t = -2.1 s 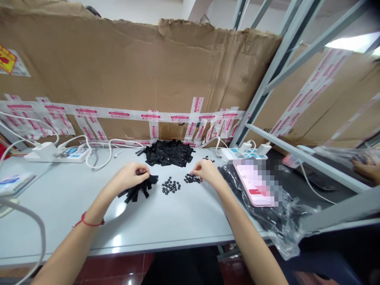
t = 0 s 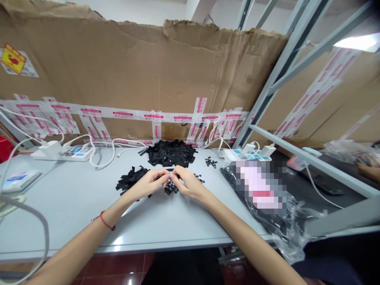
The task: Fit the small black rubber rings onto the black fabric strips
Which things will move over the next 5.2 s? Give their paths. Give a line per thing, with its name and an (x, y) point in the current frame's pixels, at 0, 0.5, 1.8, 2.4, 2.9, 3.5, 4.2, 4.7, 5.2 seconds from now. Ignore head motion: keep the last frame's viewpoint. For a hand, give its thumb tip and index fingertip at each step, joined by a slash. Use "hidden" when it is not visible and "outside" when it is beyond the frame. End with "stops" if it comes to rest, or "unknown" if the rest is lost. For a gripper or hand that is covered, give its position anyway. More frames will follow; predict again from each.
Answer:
black fabric strip: (169, 169) (169, 169) (177, 170) (175, 177) (173, 177) (173, 177) (169, 183) (146, 170) hidden
left hand: (172, 175)/(166, 186) (173, 175)/(168, 184) (171, 171)/(169, 172) (177, 177)/(176, 181) (176, 177)/(175, 183) (176, 176)/(173, 182) (168, 183)/(164, 189) (145, 169)/(143, 172) (171, 158)/(169, 159)
right hand: (172, 175)/(176, 181) (175, 172)/(181, 179) (187, 169)/(184, 168) (180, 176)/(182, 181) (174, 177)/(178, 183) (175, 175)/(179, 182) (174, 181)/(178, 186) (190, 171)/(188, 176) (195, 168)/(193, 172)

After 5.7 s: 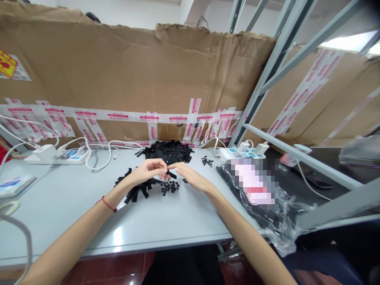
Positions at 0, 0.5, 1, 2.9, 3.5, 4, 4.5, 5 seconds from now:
black fabric strip: (170, 174) (169, 180) (173, 183) (168, 182) hidden hidden hidden hidden
black fabric strip: hidden hidden hidden hidden hidden (166, 157) (176, 157) (172, 172)
left hand: (168, 171)/(166, 172) (169, 176)/(165, 179) (172, 184)/(170, 187) (163, 185)/(167, 190) (148, 162)/(146, 165) (167, 158)/(166, 158) (171, 151)/(170, 149) (167, 169)/(169, 163)
right hand: (175, 170)/(167, 171) (169, 182)/(172, 178) (176, 182)/(180, 189) (172, 182)/(179, 184) (190, 171)/(194, 177) (191, 167)/(192, 168) (185, 162)/(186, 169) (173, 169)/(170, 171)

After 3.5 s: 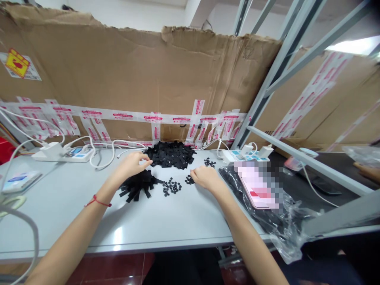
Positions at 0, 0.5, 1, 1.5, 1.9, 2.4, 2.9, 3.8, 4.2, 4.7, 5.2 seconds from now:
black fabric strip: hidden (169, 156) (179, 157) (175, 171) (171, 175) (174, 170) (175, 176) (175, 177) (172, 179) stops
left hand: (151, 161)/(149, 164) (170, 157)/(168, 158) (174, 151)/(173, 149) (169, 168)/(172, 162) (169, 168)/(169, 167) (173, 170)/(174, 179) (179, 183)/(175, 188) (174, 177)/(166, 186) (173, 176)/(167, 187) (173, 177)/(164, 183) (167, 182)/(166, 190)
right hand: (193, 171)/(196, 178) (193, 167)/(195, 168) (188, 162)/(189, 169) (176, 169)/(172, 171) (173, 177)/(177, 175) (173, 172)/(179, 174) (173, 171)/(179, 174) (176, 175)/(184, 187) (170, 177)/(167, 189) (175, 172)/(182, 180) (175, 176)/(184, 181)

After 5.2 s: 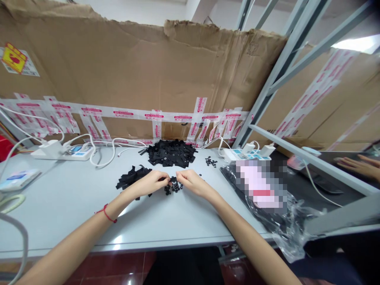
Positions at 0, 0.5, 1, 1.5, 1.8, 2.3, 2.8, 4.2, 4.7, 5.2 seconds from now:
black fabric strip: (173, 179) (160, 173) hidden hidden hidden hidden hidden hidden hidden hidden
black fabric strip: hidden hidden hidden (169, 150) (182, 156) (179, 166) (177, 169) (177, 177) (177, 176) (177, 174)
left hand: (169, 181)/(168, 189) (152, 172)/(152, 178) (165, 156)/(169, 157) (167, 150)/(169, 151) (178, 152)/(176, 153) (180, 171)/(178, 170) (176, 173)/(173, 176) (179, 177)/(176, 180) (179, 178)/(178, 182) (177, 175)/(176, 178)
right hand: (177, 175)/(186, 180) (180, 172)/(183, 180) (192, 170)/(193, 175) (191, 166)/(192, 172) (186, 162)/(186, 159) (181, 163)/(184, 170) (185, 161)/(188, 171) (178, 172)/(177, 186) (176, 172)/(174, 186) (178, 168)/(183, 181)

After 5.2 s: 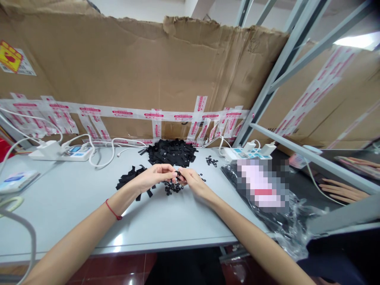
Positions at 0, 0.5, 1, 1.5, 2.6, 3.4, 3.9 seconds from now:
black fabric strip: hidden hidden hidden hidden (179, 166) (178, 175) (180, 174)
left hand: (178, 175)/(176, 178) (176, 178)/(168, 182) (167, 182)/(168, 188) (151, 157)/(153, 157) (172, 167)/(176, 167) (179, 172)/(174, 180) (181, 175)/(174, 183)
right hand: (179, 168)/(183, 181) (176, 173)/(185, 181) (176, 173)/(181, 185) (196, 170)/(197, 174) (178, 172)/(178, 167) (183, 176)/(181, 175) (181, 175)/(186, 182)

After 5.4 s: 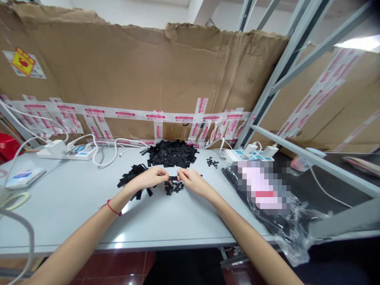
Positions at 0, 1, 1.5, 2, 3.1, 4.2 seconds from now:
black fabric strip: hidden (170, 162) (179, 170) (176, 175) stops
left hand: (168, 178)/(167, 186) (173, 161)/(172, 163) (181, 172)/(174, 175) (177, 178)/(173, 185) (181, 170)/(178, 179) (178, 171)/(168, 177)
right hand: (178, 172)/(179, 182) (189, 166)/(189, 168) (180, 170)/(177, 172) (183, 178)/(179, 180) (179, 169)/(180, 180) (178, 169)/(185, 179)

